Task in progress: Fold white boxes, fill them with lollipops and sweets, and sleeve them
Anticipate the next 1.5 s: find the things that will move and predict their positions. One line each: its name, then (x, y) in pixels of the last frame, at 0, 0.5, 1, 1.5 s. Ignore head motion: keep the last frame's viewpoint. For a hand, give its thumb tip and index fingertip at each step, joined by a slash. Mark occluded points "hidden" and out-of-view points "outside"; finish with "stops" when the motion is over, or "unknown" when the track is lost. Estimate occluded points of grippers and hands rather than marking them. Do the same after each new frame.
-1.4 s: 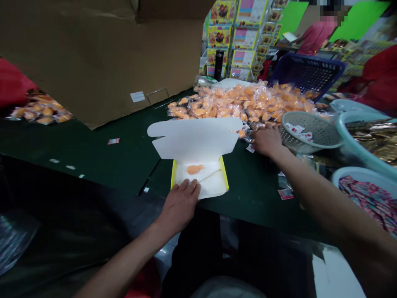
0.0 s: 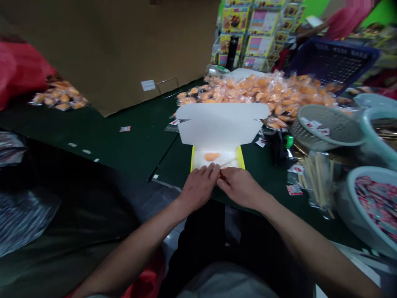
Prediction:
white and yellow folding box: (218, 151) (214, 144) (214, 140) (214, 140)
wrapped orange sweet: (231, 163) (223, 166) (232, 165) (245, 163)
small white sachet: (297, 169) (297, 169) (295, 179) (294, 190)
left hand: (214, 180)/(218, 166) (208, 174)/(218, 166) (229, 179)/(239, 160) (314, 188)/(303, 185)
right hand: (220, 179)/(221, 181) (250, 200)/(252, 186) (304, 170)/(300, 164) (311, 201)/(308, 191)

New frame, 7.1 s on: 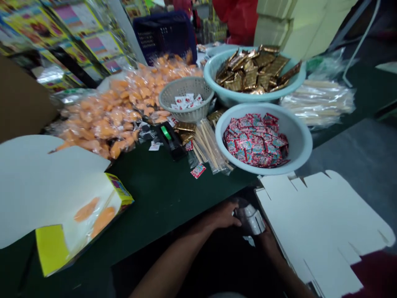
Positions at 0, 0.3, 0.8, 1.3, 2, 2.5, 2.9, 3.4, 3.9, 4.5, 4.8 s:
small white sachet: (234, 213) (230, 220) (255, 239) (202, 190) (189, 192) (192, 200) (191, 197) (194, 178) (189, 189) (156, 221) (162, 223)
stack of foil trays: (251, 220) (256, 226) (311, 248) (323, 87) (254, 78) (245, 81) (245, 81) (240, 74) (236, 84) (251, 81) (251, 81)
single foil tray: hidden hidden hidden hidden hidden hidden hidden hidden hidden (191, 143) (172, 214)
left hand: (241, 229)/(241, 212) (244, 238)/(242, 217) (301, 266)/(272, 231) (221, 181)/(215, 180) (201, 183)/(200, 182) (192, 181)/(198, 183) (191, 191)/(197, 182) (195, 185)/(193, 174) (192, 189)/(190, 180) (149, 218)/(151, 211) (155, 221)/(159, 214)
right hand: (252, 226)/(251, 216) (257, 226)/(258, 209) unknown

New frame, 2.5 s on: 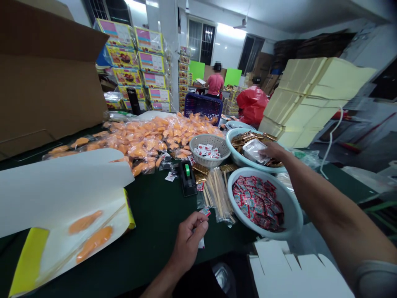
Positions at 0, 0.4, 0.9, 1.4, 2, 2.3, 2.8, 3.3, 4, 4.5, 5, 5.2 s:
small white sachet: (201, 242) (200, 239) (206, 219) (199, 230) (167, 253) (174, 258) (175, 248) hidden hidden hidden hidden hidden
small red and teal sachet: (205, 213) (205, 213) (205, 213) (205, 213) (205, 213) (205, 213) (206, 218) (214, 241) (183, 248) (185, 248) (183, 256) (181, 254)
single foil tray: hidden hidden hidden hidden (219, 190) (177, 258) (179, 248) (173, 258) (167, 256) (171, 256) (167, 264) (166, 263)
black tape dispenser with green roll: (187, 177) (187, 177) (187, 177) (187, 177) (187, 177) (187, 177) (187, 177) (187, 177) (187, 177) (188, 179) (179, 201) (178, 193)
left hand: (207, 221)/(208, 226) (202, 232)/(207, 224) (207, 226)/(205, 215) (204, 230)/(201, 220) (165, 247)/(164, 241) (168, 252)/(173, 246) (168, 248)/(171, 248) (170, 292)/(172, 264) (166, 274)/(177, 256) (168, 276)/(178, 259) (166, 281)/(175, 264) (165, 281)/(174, 266)
right hand: (257, 153)/(260, 150) (259, 152)/(260, 149) (256, 152)/(257, 153) (259, 152)/(259, 152) (230, 210)/(229, 208) (194, 269)/(186, 273) (203, 235)/(198, 227) (213, 272)/(206, 253) (189, 253)/(182, 257) (186, 189)/(197, 177) (182, 214)/(187, 194) (178, 209)/(187, 190)

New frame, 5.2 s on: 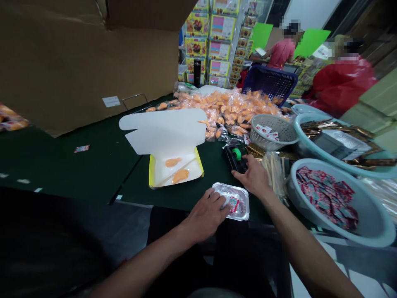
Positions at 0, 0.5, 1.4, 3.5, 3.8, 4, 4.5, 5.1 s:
small red and teal sachet: (233, 204) (233, 206) hidden (221, 190) (221, 190) (221, 190) (221, 190) hidden
single foil tray: (231, 202) (231, 202) (229, 196) (223, 188) (224, 186) (224, 186) (224, 186) (223, 190)
small dark wrapped sweet: hidden hidden (233, 198) (227, 189) stops
wrapped orange sweet: hidden hidden hidden (232, 114) (232, 142) (223, 193) (230, 239) (222, 192)
left hand: (226, 214)/(232, 208) (225, 214)/(231, 208) (224, 208)/(227, 202) (218, 203)/(219, 194) (215, 195)/(208, 176) (220, 183)/(219, 183) (231, 225)/(226, 208) (224, 206)/(227, 195)
right hand: (235, 172)/(244, 159) (239, 145)/(236, 141) (241, 205)/(238, 207) (234, 105)/(233, 111) (240, 141)/(236, 145) (233, 182)/(225, 191) (240, 226)/(236, 224) (229, 185)/(229, 180)

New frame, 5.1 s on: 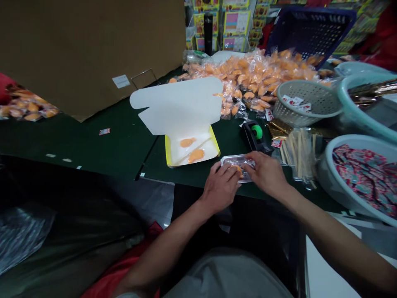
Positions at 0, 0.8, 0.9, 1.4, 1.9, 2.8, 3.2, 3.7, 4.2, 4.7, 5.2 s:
white and yellow folding box: (189, 137) (189, 137) (189, 137) (189, 137) (189, 137) (184, 137) (184, 136) (191, 139) (197, 143) (196, 146) (197, 151)
single foil tray: (239, 168) (237, 168) (238, 166) (238, 168) (236, 167) (196, 145) (192, 148) (198, 154) stops
gold foil packet: (279, 129) (279, 129) (281, 127) (293, 113) (236, 167) (197, 145) (192, 148) (198, 154) stops
left hand: (240, 184)/(243, 174) (226, 179)/(239, 173) (227, 178)/(239, 172) (230, 180)/(239, 172) (230, 182)/(237, 172) (187, 177)/(178, 161) (171, 166)/(157, 151) (156, 128)/(153, 129) unknown
right hand: (246, 163)/(245, 158) (286, 148)/(282, 147) (290, 136)/(289, 137) (290, 124)/(293, 122) (240, 180)/(239, 171) (201, 155)/(197, 144) (193, 156)/(196, 140) (213, 116)/(219, 113) (215, 134)/(212, 128) (213, 133)/(213, 128) (215, 136)/(215, 135)

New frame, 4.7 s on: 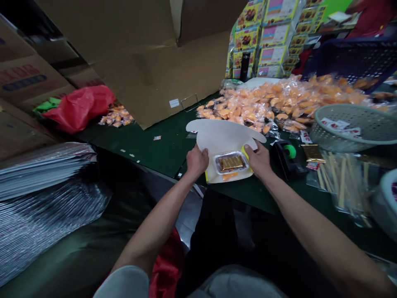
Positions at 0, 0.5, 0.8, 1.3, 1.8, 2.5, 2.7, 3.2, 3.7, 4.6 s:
white and yellow folding box: (227, 156) (228, 161) (228, 163) (229, 165) (229, 171) (230, 172) (229, 173) (234, 181) (231, 165) (236, 164)
left hand: (206, 150)/(203, 148) (207, 156)/(206, 150) (203, 162)/(204, 159) (211, 178)/(208, 159) (213, 169)/(213, 166) (230, 191)/(229, 171) (221, 196)/(228, 173) (218, 193)/(229, 174) (224, 162)/(229, 148) (229, 165)/(232, 146)
right hand: (245, 146)/(245, 141) (247, 149)/(246, 148) (248, 150)/(244, 148) (245, 170)/(245, 152) (255, 195)/(248, 159) (244, 180)/(238, 164) (245, 184)/(239, 170) (253, 197)/(239, 174) (246, 164)/(235, 149) (267, 152)/(261, 151)

